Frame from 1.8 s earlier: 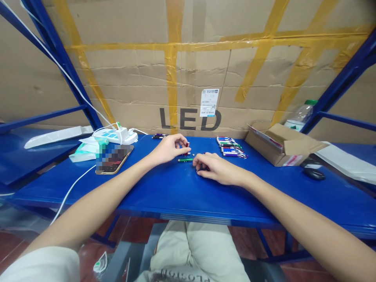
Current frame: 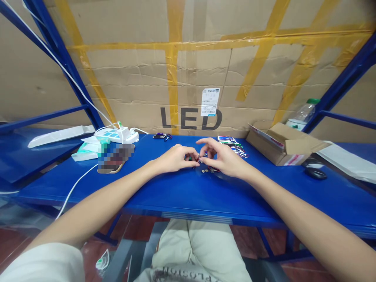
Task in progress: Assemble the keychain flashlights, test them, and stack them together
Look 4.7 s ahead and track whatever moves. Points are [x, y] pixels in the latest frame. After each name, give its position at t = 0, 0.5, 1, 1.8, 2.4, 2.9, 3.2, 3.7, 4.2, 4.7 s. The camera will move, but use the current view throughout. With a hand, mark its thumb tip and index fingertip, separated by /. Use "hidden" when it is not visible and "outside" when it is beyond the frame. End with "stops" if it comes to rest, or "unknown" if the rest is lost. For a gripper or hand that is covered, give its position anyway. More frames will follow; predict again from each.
silver button battery: [203, 171] [203, 171] [203, 171] [201, 155] [199, 158] hidden hidden hidden hidden hidden
left hand: [200, 166]/[198, 163] [198, 163]/[198, 160] [195, 158]/[196, 156] [196, 161]/[197, 160] [198, 164]/[197, 162] [196, 162]/[198, 159] [195, 156]/[197, 154] [193, 158]/[199, 157] stops
right hand: [201, 159]/[196, 145] [206, 156]/[202, 146] [205, 173]/[201, 165] [204, 157]/[203, 147] [202, 158]/[199, 148] [206, 156]/[202, 147] [207, 168]/[203, 163] [206, 168]/[205, 166] [210, 170]/[204, 168] [208, 168]/[202, 165]

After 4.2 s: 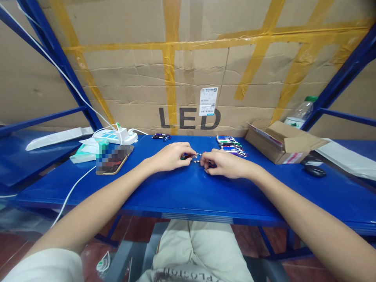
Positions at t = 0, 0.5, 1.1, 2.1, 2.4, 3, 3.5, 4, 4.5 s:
silver button battery: [206, 170] [202, 166] [198, 160] hidden hidden hidden hidden hidden hidden
left hand: [191, 159]/[197, 158] [192, 161]/[196, 159] [196, 166]/[195, 163] [197, 164]/[197, 161] [195, 162]/[195, 160] [197, 163]/[198, 160] [198, 160]/[199, 158] stops
right hand: [209, 170]/[203, 168] [207, 168]/[201, 164] [201, 160]/[197, 153] [203, 156]/[199, 154] [210, 169]/[214, 169] [204, 153]/[207, 155] [202, 156]/[205, 158] stops

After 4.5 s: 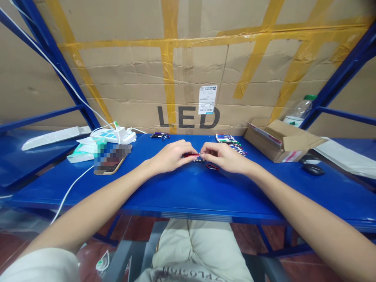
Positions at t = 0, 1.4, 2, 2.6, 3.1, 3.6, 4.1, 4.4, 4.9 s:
left hand: [197, 158]/[197, 157] [197, 154]/[198, 152] [197, 155]/[197, 155] [199, 155]/[194, 156] [198, 153]/[198, 152] [196, 146]/[193, 154] [199, 152]/[196, 157] [197, 155]/[198, 156] [198, 155]/[197, 154]
right hand: [200, 156]/[204, 159] [199, 149]/[206, 155] [200, 154]/[205, 159] [200, 156]/[208, 159] [198, 149]/[205, 155] [201, 150]/[201, 150] [201, 151]/[203, 154] [200, 153]/[203, 155] [199, 153]/[206, 156]

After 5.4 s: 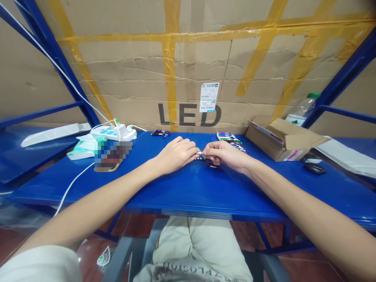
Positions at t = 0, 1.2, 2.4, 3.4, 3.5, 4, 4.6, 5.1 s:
red end cap with carabiner: [213, 165] [213, 165] [213, 165] [208, 150] [207, 149] stops
right hand: [201, 155]/[210, 157] [201, 154]/[207, 157] [215, 170]/[217, 169] [207, 148]/[206, 150] [206, 148]/[205, 149] [208, 148]/[203, 152] [205, 152]/[203, 151] [205, 152]/[201, 150]

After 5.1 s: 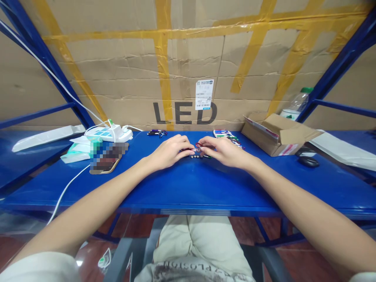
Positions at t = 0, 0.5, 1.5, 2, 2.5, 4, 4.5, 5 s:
red flashlight body: [188, 149] [188, 148] [188, 145] [189, 145] [188, 145] [186, 144] [186, 142] [186, 141]
left hand: [194, 153]/[195, 152] [196, 150]/[197, 150] [195, 147]/[196, 148] [194, 147]/[196, 148] [194, 146]/[195, 148] [194, 148]/[192, 146] [193, 144]/[193, 143] [190, 144]/[191, 142]
right hand: [201, 150]/[197, 148] [201, 148]/[196, 147] [201, 148]/[198, 147] [201, 149]/[197, 148] [200, 150]/[197, 148] [202, 144]/[199, 147] [204, 142]/[200, 144] [203, 141]/[200, 144]

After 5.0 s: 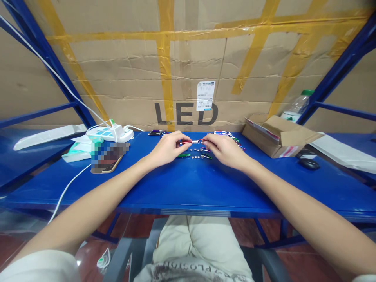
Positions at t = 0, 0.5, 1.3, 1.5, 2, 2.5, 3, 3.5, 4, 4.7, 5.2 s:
red flashlight body: [187, 142] [187, 153] [187, 169] [188, 169] stops
red end cap with carabiner: [202, 141] [202, 150] [200, 167] [201, 169] stops
left hand: [191, 144]/[192, 143] [191, 157]/[192, 156] [187, 173]/[186, 170] [187, 174]/[186, 170] [192, 171]/[186, 168] [183, 156]/[184, 155] [182, 158]/[180, 156] stops
right hand: [204, 142]/[201, 145] [202, 147]/[200, 151] [201, 168]/[208, 168] [202, 171]/[209, 169] [202, 168]/[209, 167] [196, 159]/[190, 160] [195, 159]/[192, 162] [196, 157]/[196, 161] [194, 154]/[196, 159] [199, 158]/[199, 159] [197, 155]/[198, 159]

